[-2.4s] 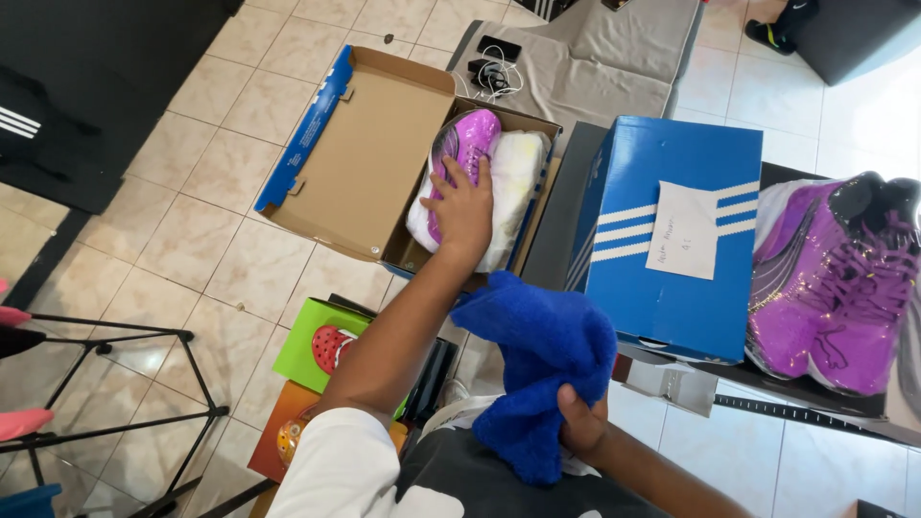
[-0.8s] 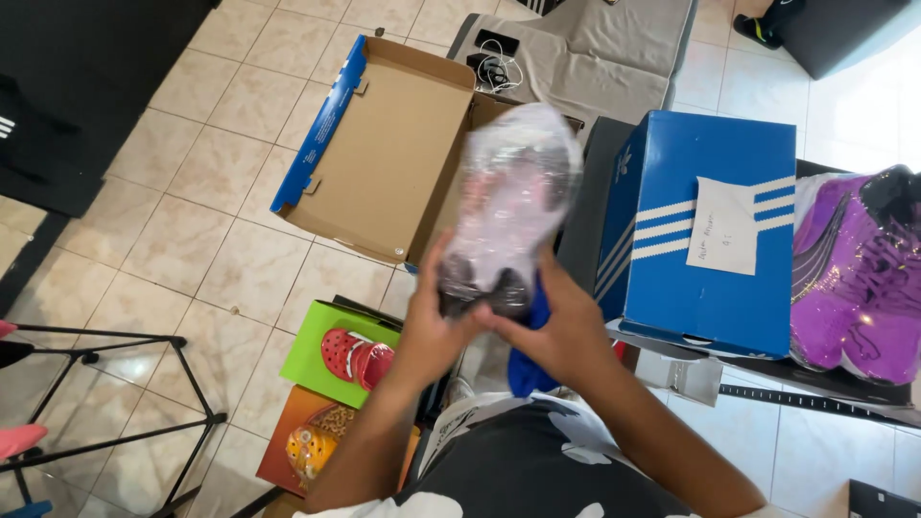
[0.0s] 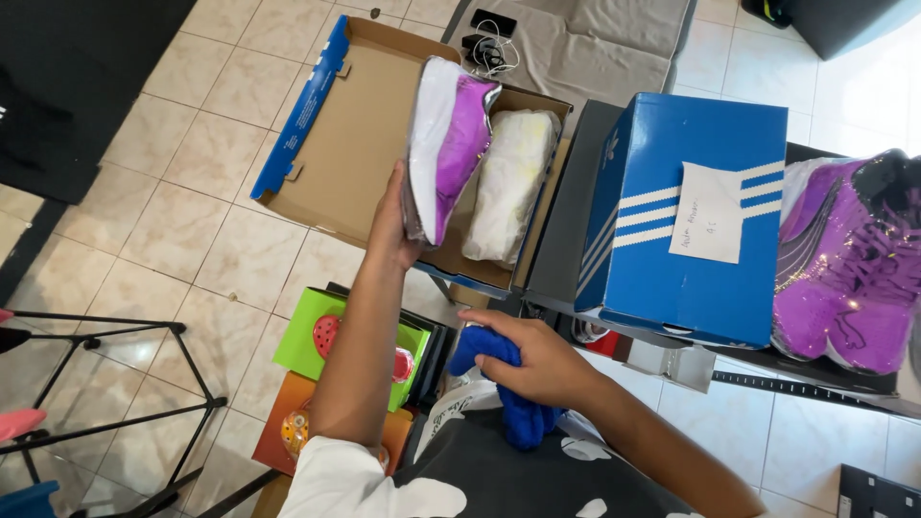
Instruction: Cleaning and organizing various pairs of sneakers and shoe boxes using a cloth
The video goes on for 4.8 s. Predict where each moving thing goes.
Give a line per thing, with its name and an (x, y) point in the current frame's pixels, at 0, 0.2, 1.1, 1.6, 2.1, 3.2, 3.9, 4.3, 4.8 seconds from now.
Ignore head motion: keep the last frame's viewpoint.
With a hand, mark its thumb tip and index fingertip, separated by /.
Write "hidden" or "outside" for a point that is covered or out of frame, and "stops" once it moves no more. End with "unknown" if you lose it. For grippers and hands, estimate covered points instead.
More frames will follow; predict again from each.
blue cleaning cloth: (511, 388) (515, 388) (548, 419) (503, 341) (511, 349) (518, 356) (496, 348) (504, 282) (511, 291)
purple sneaker with white sole: (449, 148) (438, 144) (454, 295) (442, 172) (464, 175) (467, 174) (458, 182) stops
left hand: (401, 151)/(431, 162) (395, 139)/(428, 146) (397, 267)/(437, 223) (443, 177)/(429, 134) (468, 170)/(459, 135) (445, 173)/(457, 152) (470, 210)/(469, 183) stops
right hand: (486, 362)/(463, 315) (493, 359)/(471, 313) (510, 349)/(479, 300) (470, 288)/(505, 226) (476, 312)/(485, 254) (504, 314)/(495, 281) (473, 305)/(475, 276) (478, 222)/(490, 198) (494, 227)/(493, 191)

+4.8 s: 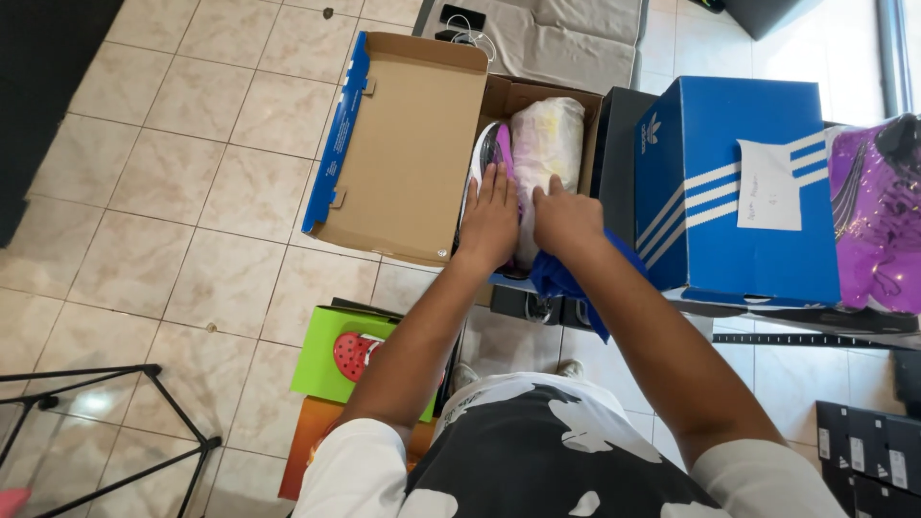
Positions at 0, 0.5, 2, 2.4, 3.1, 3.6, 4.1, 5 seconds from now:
blue cleaning cloth: (568, 283) (572, 282) (485, 202) (733, 262) (906, 300) (919, 305) outside outside
purple sneaker with white sole: (494, 176) (497, 175) (499, 138) hidden hidden hidden hidden hidden
blue Adidas shoe box with label near the end: (489, 165) (489, 165) (485, 166) (535, 156) (540, 173) (521, 173) (549, 167) (538, 173)
left hand: (509, 212)/(513, 180) (519, 216)/(521, 180) (376, 232)/(308, 208) (535, 268)/(518, 210) (581, 292)/(605, 246) (582, 286)/(591, 232) (646, 289)/(638, 224) (787, 309)/(810, 280)
right hand: (546, 221)/(537, 186) (562, 219)/(546, 191) (500, 232)/(493, 201) (688, 295)/(737, 260) (861, 339)/(909, 287) (876, 348)/outside outside outside

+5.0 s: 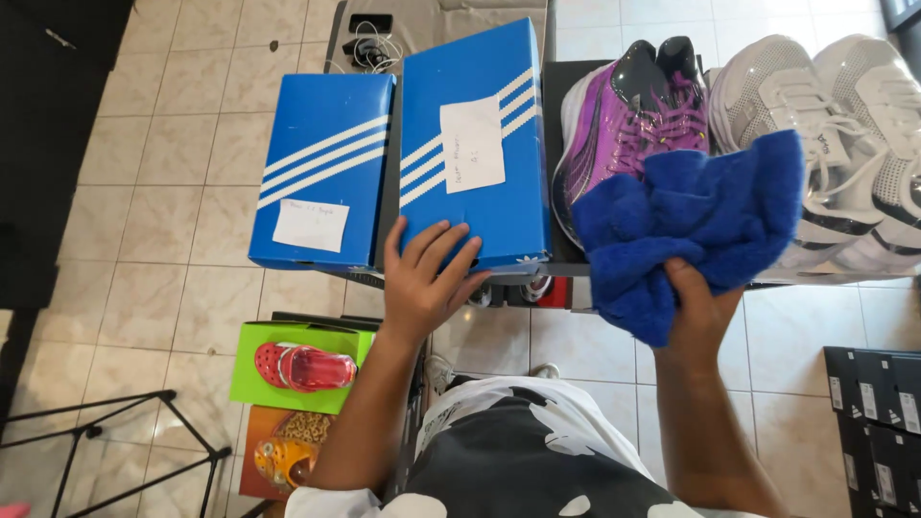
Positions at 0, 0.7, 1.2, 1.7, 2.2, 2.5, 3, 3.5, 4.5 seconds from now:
blue cleaning cloth: (679, 227) (583, 311) (593, 315) (655, 179) (488, 80) (517, 31) (652, 51) (556, 120) (536, 127)
blue Adidas shoe box with label in the middle: (472, 151) (479, 143) (476, 151) (480, 165) (464, 177) (464, 178) (445, 146) (460, 150) (428, 151)
left hand: (489, 271)/(480, 241) (530, 254)/(512, 216) (525, 258)/(515, 225) (527, 282)/(522, 251) (509, 281)/(505, 260) (500, 292)/(485, 265) (463, 271)/(439, 232) (408, 258)/(379, 229) (462, 271)/(435, 234)
right hand: (666, 258)/(705, 222) (575, 324)/(559, 243) (564, 294)/(545, 229) (666, 128)/(669, 89) (496, 90)/(491, 60) (510, 11)/(522, 18) (668, 50)/outside (507, 63)/(515, 33) (468, 85)/(470, 65)

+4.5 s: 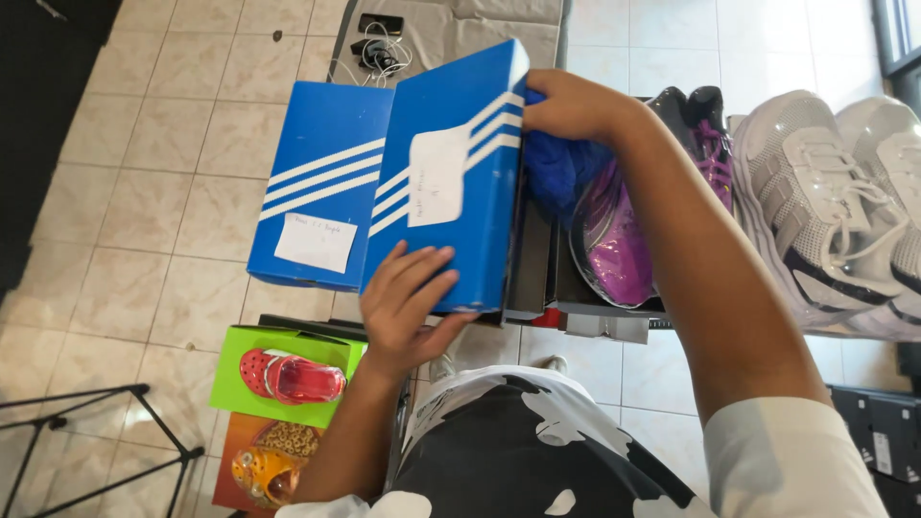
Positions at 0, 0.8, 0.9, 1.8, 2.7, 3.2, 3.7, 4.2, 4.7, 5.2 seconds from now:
blue cleaning cloth: (561, 165) (563, 182) (566, 184) (563, 188) (482, 259) (495, 222) (502, 145) (438, 190) (573, 255) (533, 343)
blue Adidas shoe box with label in the middle: (446, 180) (462, 200) (462, 200) (455, 205) (461, 213) (466, 209) (441, 204) (457, 204) (456, 201) (456, 197)
left hand: (478, 313)/(454, 275) (487, 58)/(452, 91) (487, 56)/(453, 95) (503, 71)/(480, 106) (511, 85)/(466, 109) (504, 78)/(485, 89) (431, 311)/(428, 271) (451, 320)/(446, 287) (413, 317)/(387, 265) (392, 289)/(362, 240)
right hand: (496, 120)/(496, 95) (522, 138)/(514, 107) (524, 138)/(516, 106) (519, 138)/(512, 109) (480, 269)/(454, 223) (523, 239)/(492, 194) (526, 143)/(502, 87) (443, 183)/(404, 156) (578, 240)/(583, 190) (508, 301)/(504, 243)

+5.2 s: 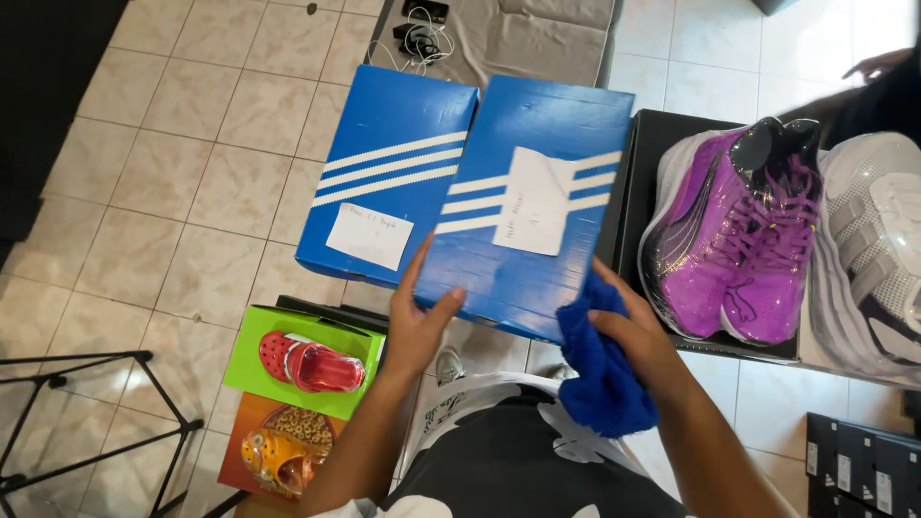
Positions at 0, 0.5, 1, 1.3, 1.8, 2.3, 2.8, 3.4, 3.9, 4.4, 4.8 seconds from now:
blue cleaning cloth: (604, 367) (447, 312) (549, 332) (680, 367) (767, 421) (735, 406) (639, 389) (545, 259) (537, 241) (475, 225) (537, 280)
blue Adidas shoe box with label in the middle: (530, 206) (376, 174) (362, 159) stops
black Jordan shoe box: (616, 216) (616, 216) (616, 216) (616, 216) (616, 216) (616, 216) (616, 216) (616, 216) (616, 216) (616, 216) (534, 210)
left hand: (466, 297)/(434, 242) (320, 262)/(288, 220) (298, 250)/(243, 211) (512, 356)/(523, 331) (542, 327)/(576, 301) (554, 332)/(584, 310) (479, 330)/(454, 300) (457, 312)/(433, 290) (459, 302)/(443, 285) (460, 303)/(444, 285) (470, 312)/(437, 279)
right hand: (583, 321)/(579, 260) (432, 280)/(435, 220) (568, 313)/(580, 251) (722, 354)/(733, 302) (810, 399)/(800, 346) (770, 385)/(763, 337) (667, 363)/(666, 319) (528, 258)/(537, 213) (526, 239)/(530, 199) (468, 222)/(461, 181) (550, 261)/(545, 228)

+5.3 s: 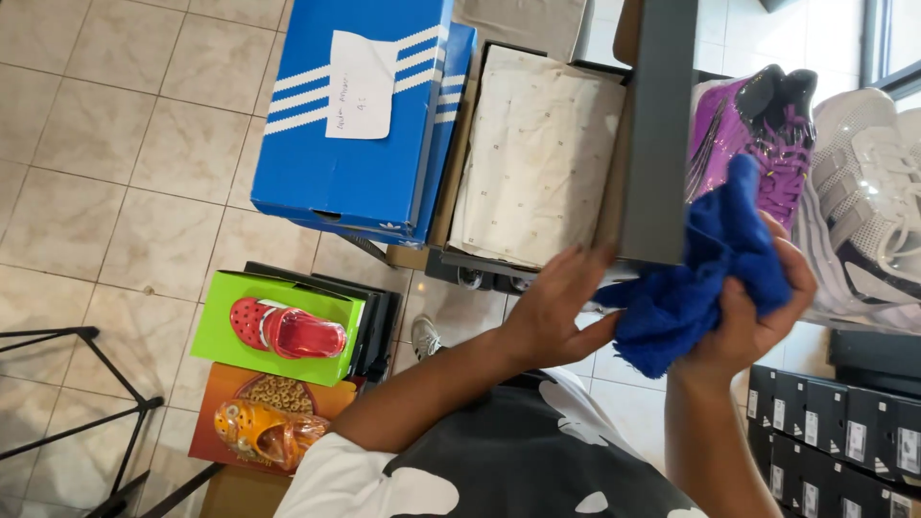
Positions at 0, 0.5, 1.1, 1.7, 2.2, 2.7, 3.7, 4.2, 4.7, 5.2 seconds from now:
blue cleaning cloth: (698, 281) (756, 404) (520, 184) (648, 83) (732, 45) (788, 89) (649, 134) (691, 165) (801, 64) (787, 108)
black Jordan shoe box: (554, 158) (583, 164) (585, 170) (586, 166) (592, 163) (583, 161) (587, 158) (587, 158) (590, 164) (588, 166)
left hand: (622, 314)/(618, 249) (640, 331)/(665, 268) (590, 264)/(601, 213) (671, 127)/(653, 109) (727, 116)/(729, 59) (793, 190)/(790, 148) (655, 202)/(654, 185) (691, 225)/(695, 187) (796, 143)/(809, 104) (779, 196)/(778, 159)
right hand: (731, 282)/(777, 250) (683, 360)/(771, 419) (695, 283)/(727, 252) (755, 282)/(811, 246) (787, 290)/(837, 263) (788, 283)/(838, 258) (667, 247)/(659, 183) (802, 251)/(866, 178) (835, 292)/(861, 194) (829, 282)/(852, 194)

